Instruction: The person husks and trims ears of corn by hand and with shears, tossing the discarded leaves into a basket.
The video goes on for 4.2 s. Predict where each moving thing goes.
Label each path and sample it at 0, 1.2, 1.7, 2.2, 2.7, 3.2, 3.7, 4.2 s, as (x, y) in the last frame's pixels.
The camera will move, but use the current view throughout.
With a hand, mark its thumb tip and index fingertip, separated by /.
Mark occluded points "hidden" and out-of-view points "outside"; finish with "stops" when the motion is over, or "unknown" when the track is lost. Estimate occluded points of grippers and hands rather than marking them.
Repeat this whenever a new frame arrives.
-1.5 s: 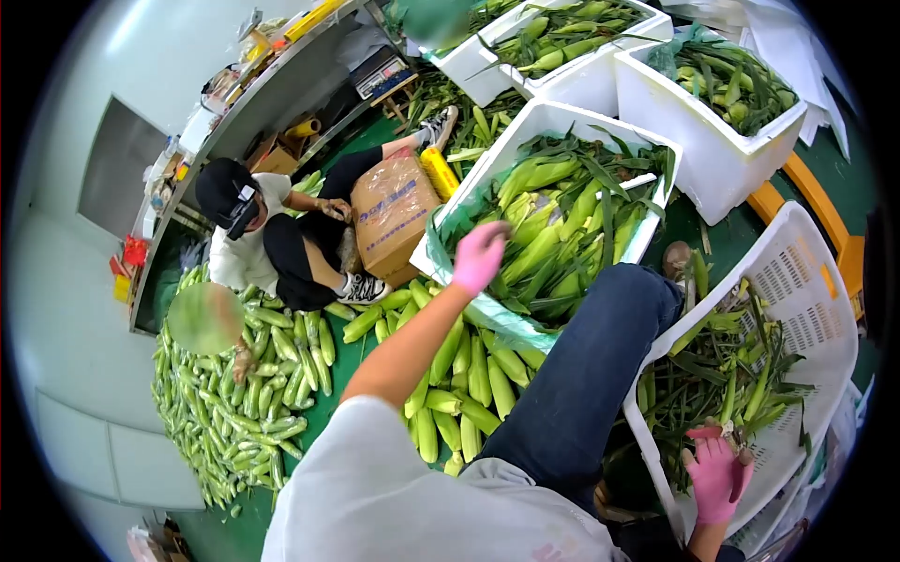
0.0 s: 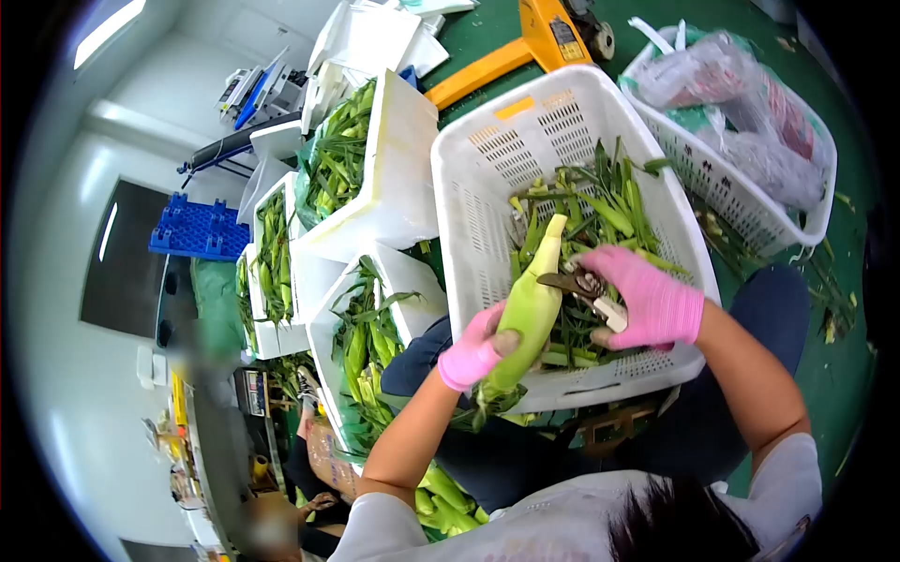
pruning shears with red handles: (591, 292) (571, 334) (582, 341) (565, 355) (568, 357) (576, 317) (580, 330) (604, 324)
ear of corn: (526, 313) (500, 313) (511, 349) (517, 344) (514, 339) (486, 371) (539, 365) (542, 378)
left hand: (514, 337)/(542, 308) (496, 308)/(510, 292) (509, 376)/(527, 342) (504, 364)/(518, 320) (529, 366)/(519, 325) (483, 394)/(495, 336) (553, 391)/(544, 338) (551, 421)/(549, 362)
right hand: (599, 339)/(577, 267) (557, 372)/(557, 313) (580, 372)/(570, 336) (557, 393)/(554, 367) (557, 387)/(550, 369) (571, 336)/(555, 321) (564, 358)/(551, 333) (581, 350)/(566, 328)

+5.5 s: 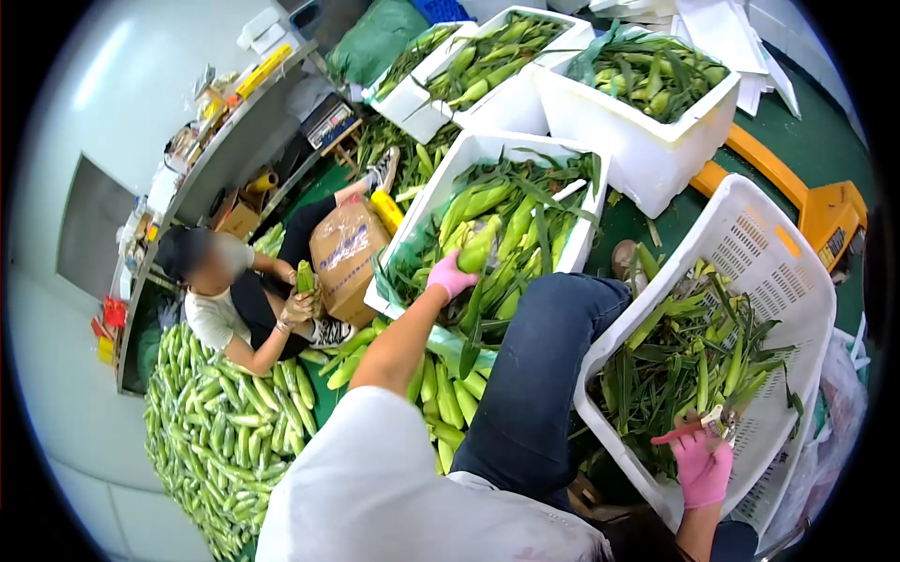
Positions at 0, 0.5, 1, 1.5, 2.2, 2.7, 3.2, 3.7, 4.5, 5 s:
pruning shears with red handles: (707, 423) (717, 450) (712, 437) (753, 456) (747, 451) (718, 447) (716, 455) (702, 468) (695, 455) (679, 433)
ear of corn: (477, 249) (733, 380) (727, 392) (738, 436) (729, 391) (712, 388) (705, 401) (689, 426) (446, 381) hidden
left hand: (479, 276)/(462, 251) (701, 397)/(726, 351) (698, 420)/(721, 379) (718, 429)/(742, 412) (735, 356)/(750, 377) (692, 424)/(705, 372) (676, 421)/(712, 382) (689, 450)/(692, 413) (438, 374)/(472, 365) (452, 296)/(452, 294)
right hand: (712, 444)/(703, 414) (692, 467)/(728, 424) (697, 450)/(711, 430) (734, 475)/(760, 437) (736, 449)/(756, 427) (698, 463)/(720, 427) (699, 470)/(709, 450) (680, 491)/(690, 459) (722, 456)/(695, 445) (695, 446)/(672, 424)

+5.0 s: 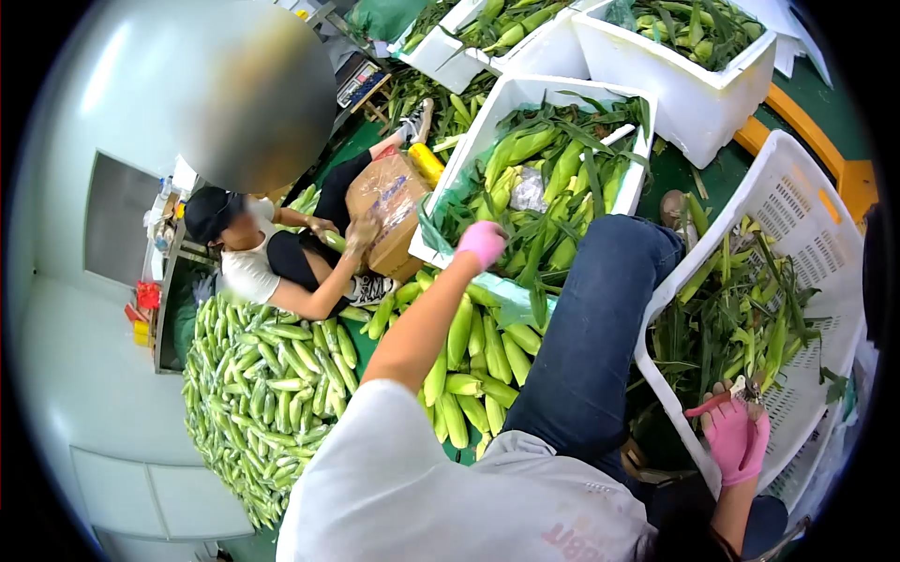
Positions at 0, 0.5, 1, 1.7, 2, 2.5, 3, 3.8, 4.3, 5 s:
pruning shears with red handles: (737, 393) (770, 393) (793, 415) (813, 398) (826, 408) (799, 409) (778, 410) (780, 436) (769, 425) (812, 431)
ear of corn: hidden (582, 150) (796, 356) (786, 366) (793, 377) (786, 391) (785, 344) (759, 389) (788, 340) (778, 401)
left hand: (504, 242)/(503, 241) (586, 161)/(608, 172) (762, 378)/(789, 334) (748, 381)/(786, 332) (779, 395)/(781, 356) (776, 361)/(808, 373) (770, 380)/(781, 334) (760, 395)/(747, 401) (794, 364)/(787, 319) (746, 404)/(784, 362)
right hand: (752, 408)/(730, 382) (764, 414)/(760, 379) (777, 428)/(800, 392) (803, 394)/(802, 383) (813, 409)/(824, 387) (784, 428)/(785, 399) (765, 418)/(790, 389) (763, 458)/(768, 427) (758, 441)/(754, 412) (803, 433)/(798, 425)

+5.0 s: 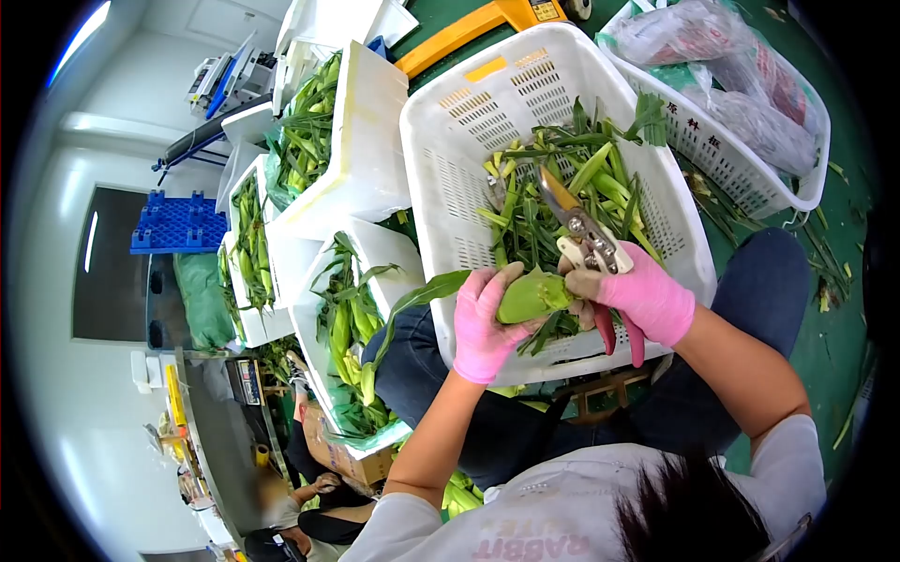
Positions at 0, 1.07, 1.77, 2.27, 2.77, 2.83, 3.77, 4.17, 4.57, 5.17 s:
pruning shears with red handles: (596, 249) (584, 274) (558, 302) (548, 285) (566, 281) (572, 279) (631, 211) (593, 243) (598, 242) (573, 291)
ear of corn: (532, 298) (503, 336) hidden hidden hidden hidden hidden hidden hidden hidden
ear of corn: hidden hidden hidden (358, 373) (361, 250) (425, 227) (532, 258) (543, 252) (491, 269) (504, 308)
left hand: (542, 319)/(512, 265) (465, 345)/(517, 293) (401, 490)/(385, 490) (374, 385)/(357, 390) (386, 299)/(357, 254) (440, 287)/(413, 235) (515, 308)/(516, 255) (508, 266)/(519, 216) (438, 248)/(492, 214) (519, 315)/(502, 260)
right hand: (574, 280)/(570, 279) (583, 303)/(550, 277) (557, 284)/(550, 294) (566, 272)/(534, 279) (555, 315)/(542, 260) (552, 320)/(553, 255) (602, 232)/(603, 224) (573, 288)/(572, 240) (581, 286)/(576, 247) (562, 338)/(561, 267)

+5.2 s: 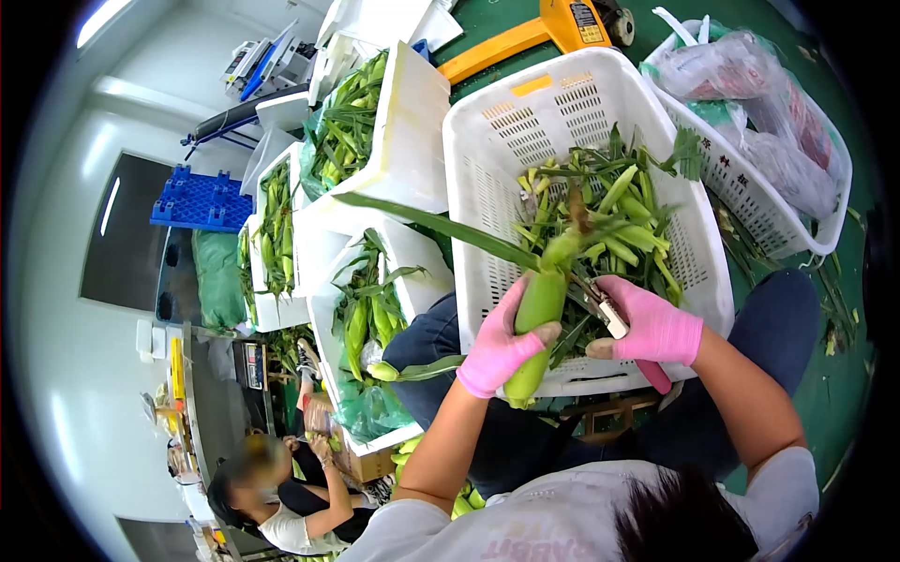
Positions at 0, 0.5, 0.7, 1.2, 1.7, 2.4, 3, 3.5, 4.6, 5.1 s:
pruning shears with red handles: (605, 311) (600, 338) (606, 365) (622, 275) (435, 350) (615, 284) (601, 265) (618, 255) (610, 253) (624, 233)
ear of corn: (539, 320) (501, 370) (527, 397) (412, 502) hidden hidden hidden hidden hidden hidden
ear of corn: hidden hidden hidden hidden hidden (412, 336) (415, 236) (546, 222) (556, 279) (575, 265)
left hand: (554, 329)/(540, 274) (478, 368)/(549, 362) (506, 380)/(568, 399) (425, 502)/(419, 493) (419, 498)/(421, 504) (423, 354)/(419, 352) (423, 286)/(427, 222) (564, 257)/(526, 217) (552, 318)/(529, 261) (576, 305)/(548, 259)
right hand: (591, 354)/(595, 286) (596, 382)/(579, 356) (606, 408)/(576, 373) (617, 281)/(607, 269) (440, 360)/(428, 337) (638, 282)/(600, 273) (610, 296)/(570, 250) (611, 291)/(612, 217) (589, 285)/(589, 252) (599, 263)/(604, 223)

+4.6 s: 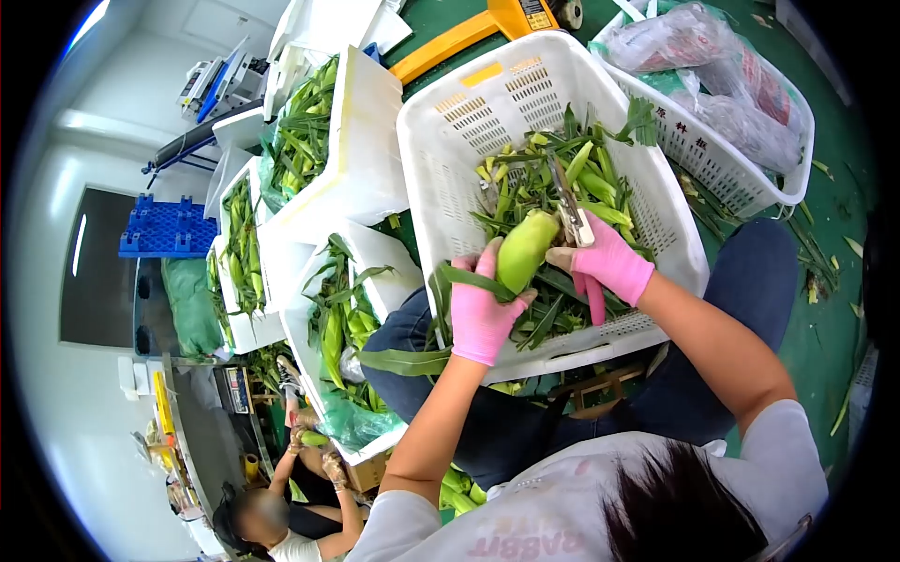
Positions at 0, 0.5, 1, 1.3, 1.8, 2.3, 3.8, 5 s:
pruning shears with red handles: (574, 222) (586, 200) (614, 167) (567, 248) (554, 275) (559, 276) (490, 367) (550, 286)
ear of corn: (523, 254) (541, 238) (513, 255) (508, 258) (498, 281) (482, 289) hidden hidden
left hand: (525, 295)/(494, 240) (547, 278)/(513, 235) (527, 291)/(520, 240) (504, 281)/(508, 239) (509, 277)/(494, 251) (504, 297)/(478, 263) (443, 520)/(432, 526) (367, 411)/(361, 418)
right hand: (557, 255)/(553, 224) (564, 231)/(564, 193) (608, 186)/(622, 149) (555, 290)/(543, 260) (546, 314)/(545, 268) (548, 315)/(548, 253) (492, 342)/(475, 363) (562, 262)/(537, 281)

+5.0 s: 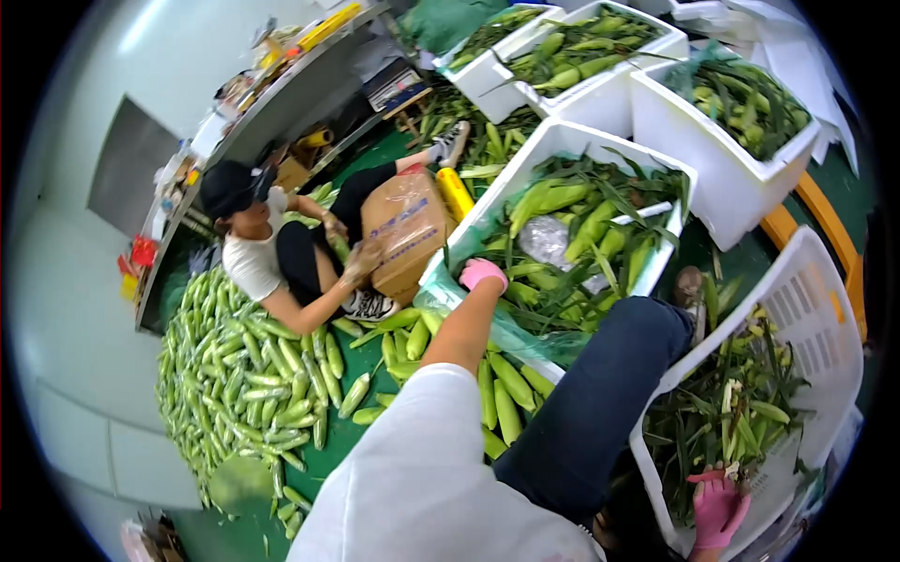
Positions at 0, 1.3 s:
pruning shears with red handles: (727, 476) (786, 510)
left hand: (492, 272)/(476, 265) (728, 522)/(763, 468)
right hand: (748, 483)/(729, 462) (771, 512)/(791, 493)

